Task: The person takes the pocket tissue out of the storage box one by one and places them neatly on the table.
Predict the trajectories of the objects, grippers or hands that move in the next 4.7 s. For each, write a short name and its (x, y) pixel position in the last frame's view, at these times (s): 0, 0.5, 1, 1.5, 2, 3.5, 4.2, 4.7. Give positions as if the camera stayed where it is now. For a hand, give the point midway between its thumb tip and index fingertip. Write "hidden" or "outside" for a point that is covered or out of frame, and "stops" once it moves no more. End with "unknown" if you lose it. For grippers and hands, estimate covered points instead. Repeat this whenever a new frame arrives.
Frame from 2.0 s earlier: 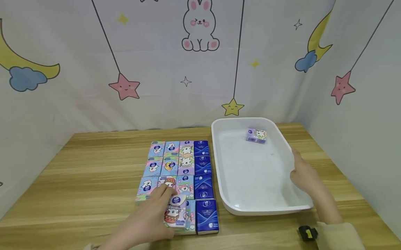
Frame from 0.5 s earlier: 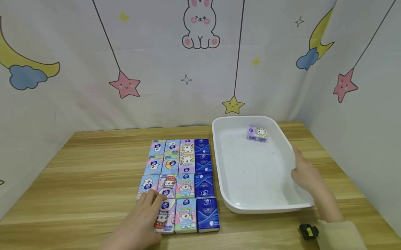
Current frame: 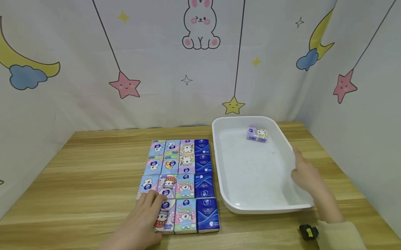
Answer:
left hand: (162, 214) (168, 208) (180, 188) (199, 169) (216, 154) (245, 136) (263, 133) (263, 131)

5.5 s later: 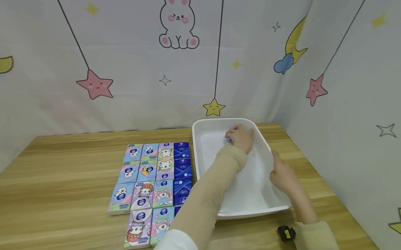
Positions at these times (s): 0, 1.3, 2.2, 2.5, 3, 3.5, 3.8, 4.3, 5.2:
purple tissue pack with a white cartoon animal: (237, 139) (240, 139) (199, 148) (180, 157) (142, 177) (116, 199) (112, 222) (114, 230) (116, 229)
left hand: (243, 133) (241, 140) (201, 154) (184, 164) (151, 183) (127, 204) (120, 230) (121, 238) (123, 229)

